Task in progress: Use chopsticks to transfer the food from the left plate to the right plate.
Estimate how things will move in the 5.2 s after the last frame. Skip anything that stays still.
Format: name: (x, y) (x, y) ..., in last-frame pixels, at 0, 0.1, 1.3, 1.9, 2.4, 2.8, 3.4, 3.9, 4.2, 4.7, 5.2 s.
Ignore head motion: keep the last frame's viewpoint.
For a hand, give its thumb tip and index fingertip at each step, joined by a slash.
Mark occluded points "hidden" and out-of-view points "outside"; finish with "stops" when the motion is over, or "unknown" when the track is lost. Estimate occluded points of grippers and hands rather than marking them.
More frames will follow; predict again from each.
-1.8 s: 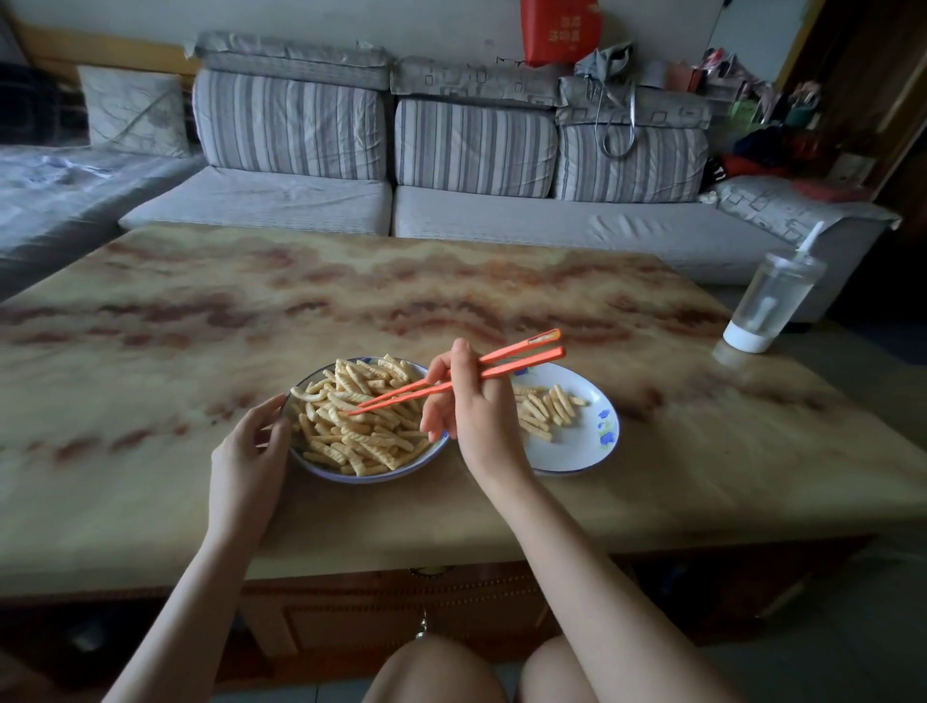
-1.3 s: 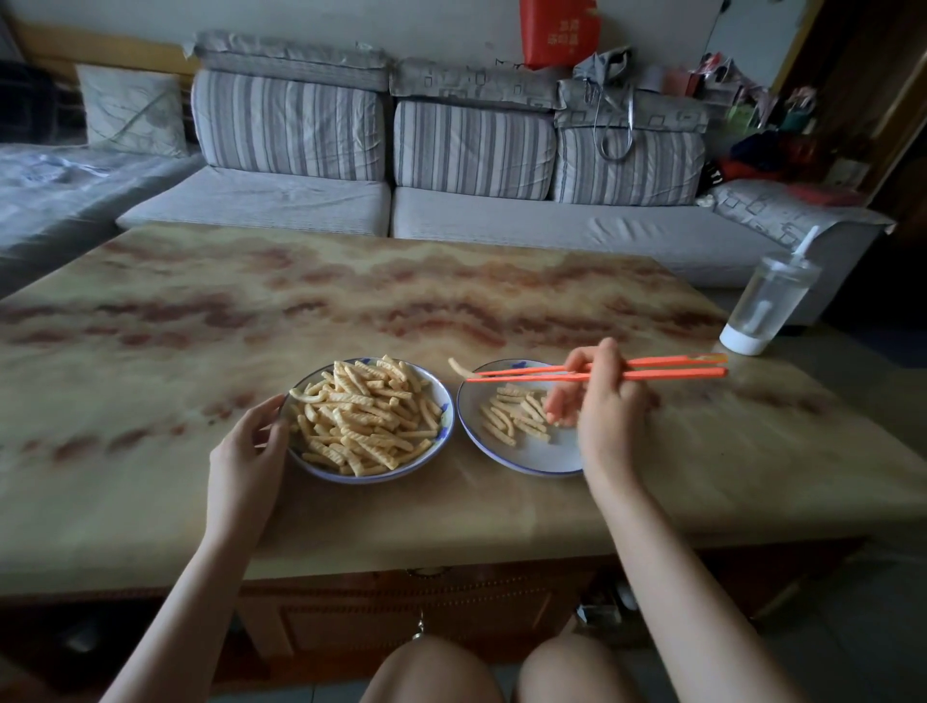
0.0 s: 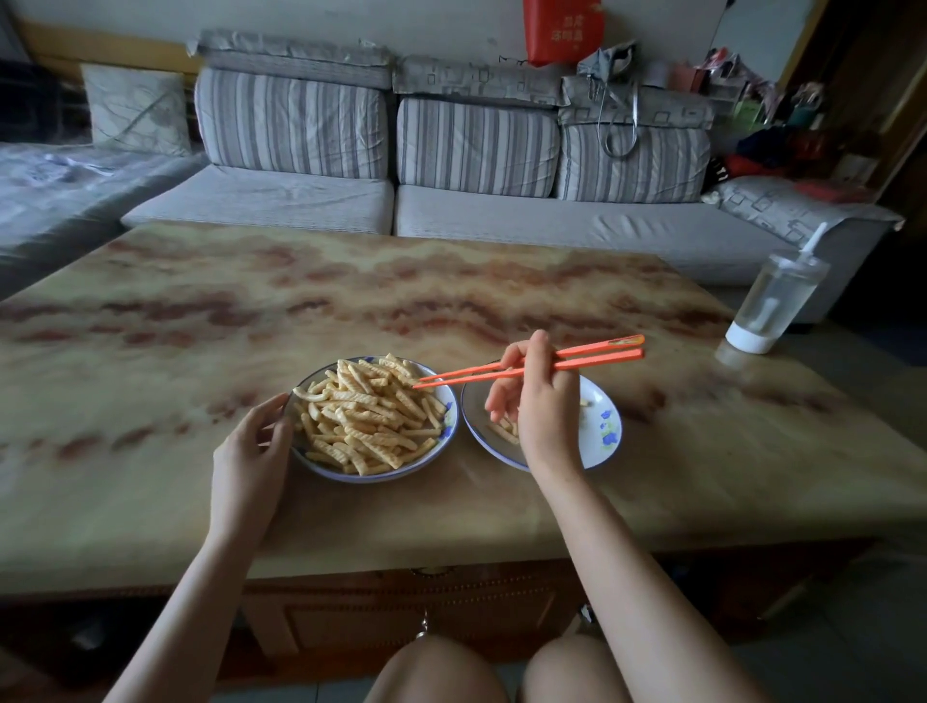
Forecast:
pair of orange chopsticks: (529, 364) (558, 361) (522, 383) (613, 388) (663, 394) (633, 388) (529, 403) (646, 390) (647, 389) (562, 393) (534, 399)
pale yellow snack stick: (408, 381) (431, 371) hidden hidden hidden hidden hidden hidden hidden hidden hidden
pale yellow snack stick: hidden hidden (414, 401) (482, 365) (564, 382) hidden hidden hidden hidden hidden hidden
pale yellow snack stick: hidden hidden hidden (429, 410) (429, 410) (429, 410) (428, 410) (524, 370) (547, 384) hidden hidden
right hand: (538, 331)/(502, 371) (568, 328)/(529, 364) (525, 353)/(493, 390) (626, 362)/(591, 382) (670, 367)/(626, 391) (639, 361)/(600, 384) (524, 370)/(498, 413) (649, 362)/(612, 388) (653, 363)/(615, 387) (562, 358)/(530, 395) (531, 369)/(504, 406)

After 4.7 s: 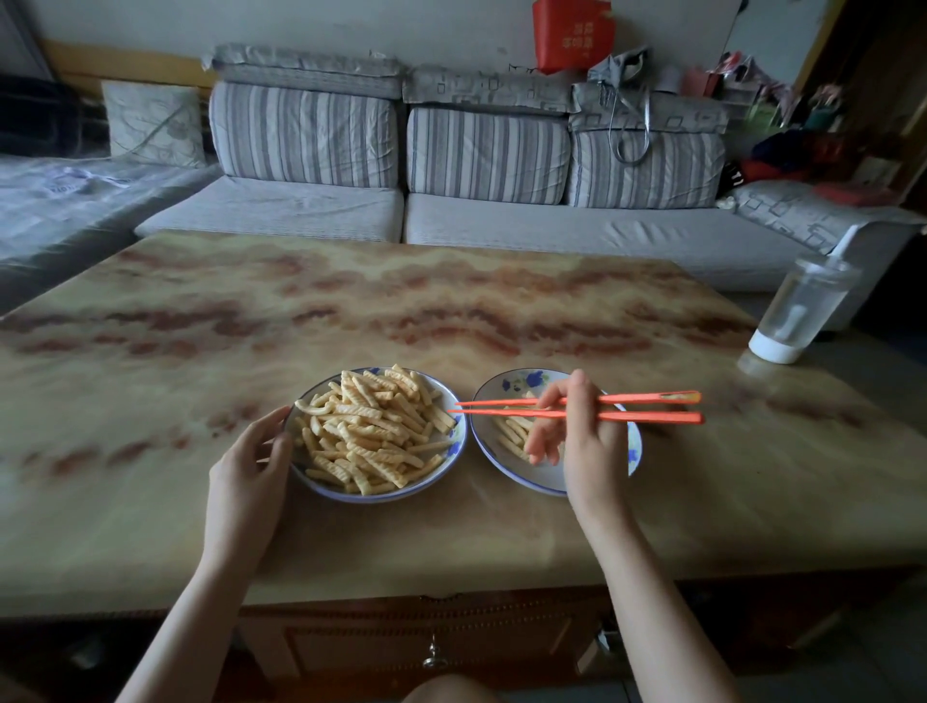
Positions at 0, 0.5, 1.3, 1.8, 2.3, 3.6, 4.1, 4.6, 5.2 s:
pair of orange chopsticks: (578, 409) (548, 415) (692, 411) (629, 405) (535, 423) (667, 408) (564, 412) (542, 424) (673, 408)
pale yellow snack stick: (442, 416) (441, 414) (541, 382) (548, 390) (548, 390) hidden hidden hidden hidden
pale yellow snack stick: hidden hidden (434, 421) (434, 421) (435, 422) (550, 392) hidden hidden hidden
pale yellow snack stick: hidden hidden hidden hidden hidden hidden hidden (418, 427) (569, 393)
right hand: (577, 370)/(544, 410) (544, 382)/(515, 422) (696, 380)/(652, 409) (634, 375)/(594, 404) (526, 391)/(501, 427) (674, 379)/(633, 408) (566, 378)/(533, 418) (538, 384)/(508, 431) (679, 378)/(636, 406)

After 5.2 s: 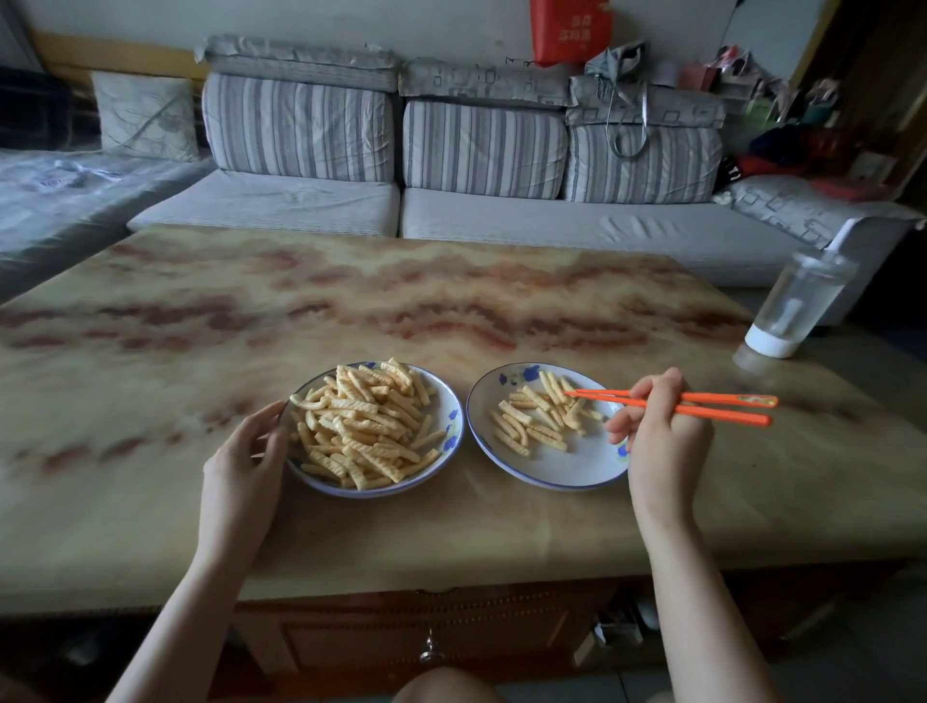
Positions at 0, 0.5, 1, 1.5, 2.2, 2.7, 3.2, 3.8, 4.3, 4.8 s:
pair of orange chopsticks: (671, 401) (608, 405) (563, 410) (680, 399) (547, 407) (537, 397) (632, 388) (610, 393) (541, 401) (611, 390)
pale yellow snack stick: (430, 439) (430, 439) (424, 431) (554, 378) hidden hidden hidden hidden hidden hidden
pale yellow snack stick: hidden hidden hidden (421, 433) (421, 433) (419, 439) (489, 384) hidden hidden hidden
pale yellow snack stick: (422, 461) (422, 461) (422, 461) (422, 461) (422, 461) (422, 461) (422, 461) (422, 461) (417, 460) (457, 406)
right hand: (677, 371)/(634, 399) (610, 369)/(573, 408) (568, 371)/(535, 416) (687, 372)/(643, 397) (544, 367)/(512, 413) (536, 360)/(510, 407) (639, 358)/(597, 389) (617, 358)/(582, 396) (542, 360)/(520, 405) (624, 356)/(591, 390)

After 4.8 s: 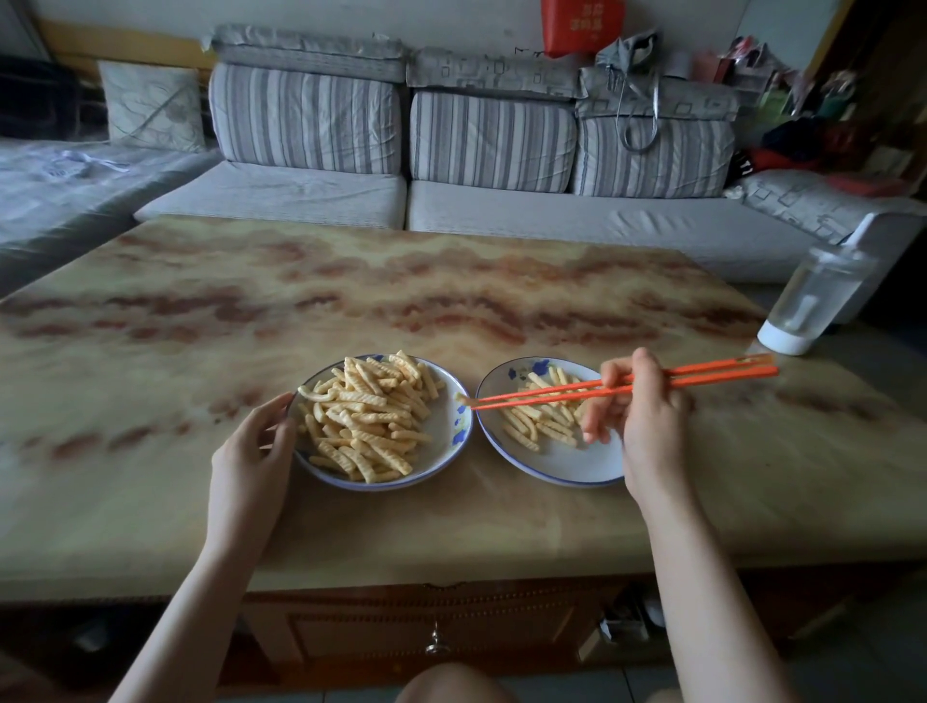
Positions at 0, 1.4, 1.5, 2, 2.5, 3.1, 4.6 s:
pair of orange chopsticks: (624, 386) (581, 397) (622, 391) (653, 388) (571, 402) (579, 401) (535, 422)
pale yellow snack stick: (411, 435) (428, 414) (465, 386) (532, 375) hidden hidden hidden
right hand: (638, 351)/(604, 386) (591, 360)/(558, 403) (632, 357)/(595, 392) (660, 358)/(621, 382) (575, 363)/(541, 406) (589, 364)/(555, 407) (535, 377)/(507, 427)

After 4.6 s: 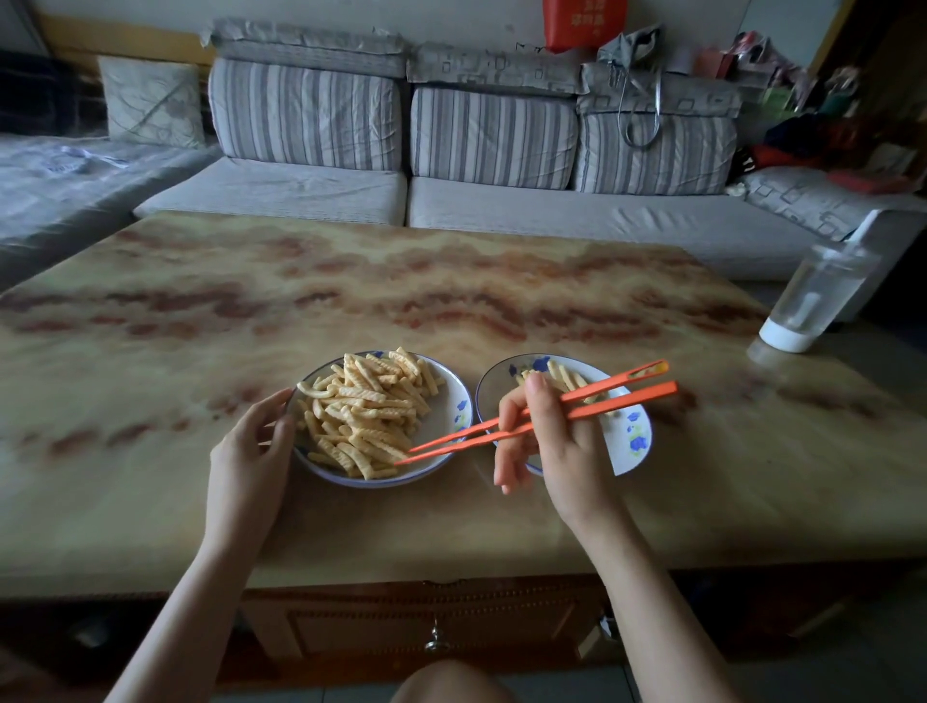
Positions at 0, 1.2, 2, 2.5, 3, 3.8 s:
pair of orange chopsticks: (536, 419) (680, 390) (587, 398) (687, 391) (600, 397) (659, 388)
pale yellow snack stick: (392, 452) (557, 372) hidden hidden hidden hidden
pale yellow snack stick: hidden (424, 431) (427, 416) (558, 377) hidden hidden
pale yellow snack stick: hidden (396, 466) (396, 466) (396, 466) (396, 466) (503, 369)
right hand: (536, 373)/(507, 424) (682, 359)/(639, 386) (596, 362)/(563, 406) (691, 361)/(646, 391) (612, 356)/(577, 397) (672, 359)/(632, 383)

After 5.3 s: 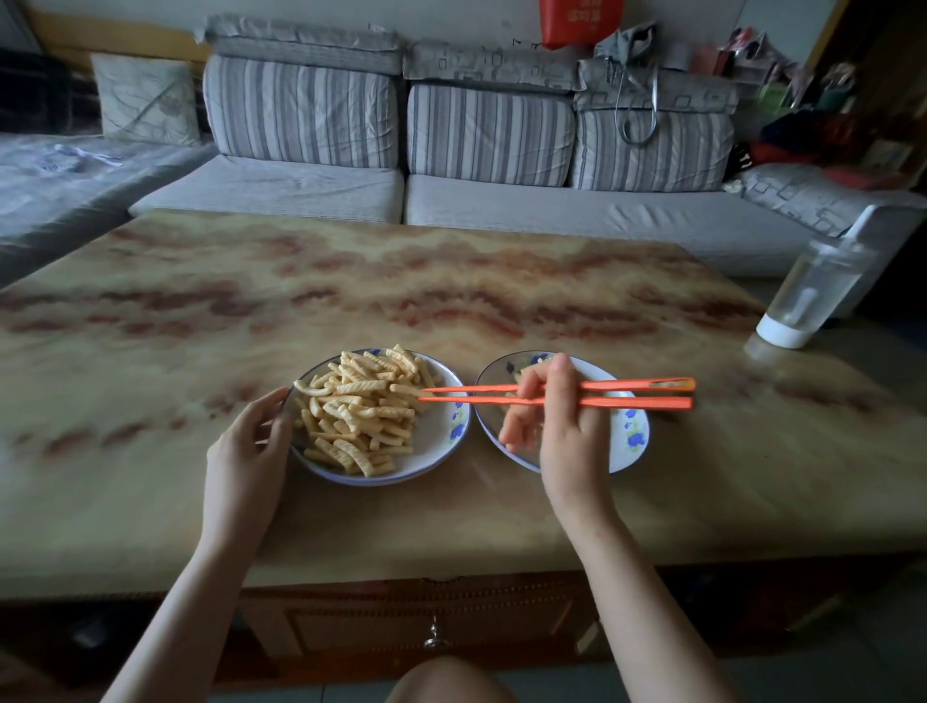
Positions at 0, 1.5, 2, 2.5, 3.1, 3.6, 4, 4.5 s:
pair of orange chopsticks: (556, 394) (530, 402) (613, 389) (646, 387) (528, 402) (623, 389) (645, 389) (533, 398)
pale yellow snack stick: hidden (396, 409) (467, 387) hidden hidden hidden hidden hidden
pale yellow snack stick: hidden hidden hidden hidden (405, 410) (464, 373) (521, 383) hidden
right hand: (560, 354)/(522, 399) (531, 362)/(496, 404) (619, 355)/(578, 392) (656, 352)/(612, 383) (526, 364)/(495, 407) (629, 357)/(589, 390) (651, 358)/(611, 388) (534, 361)/(503, 403)

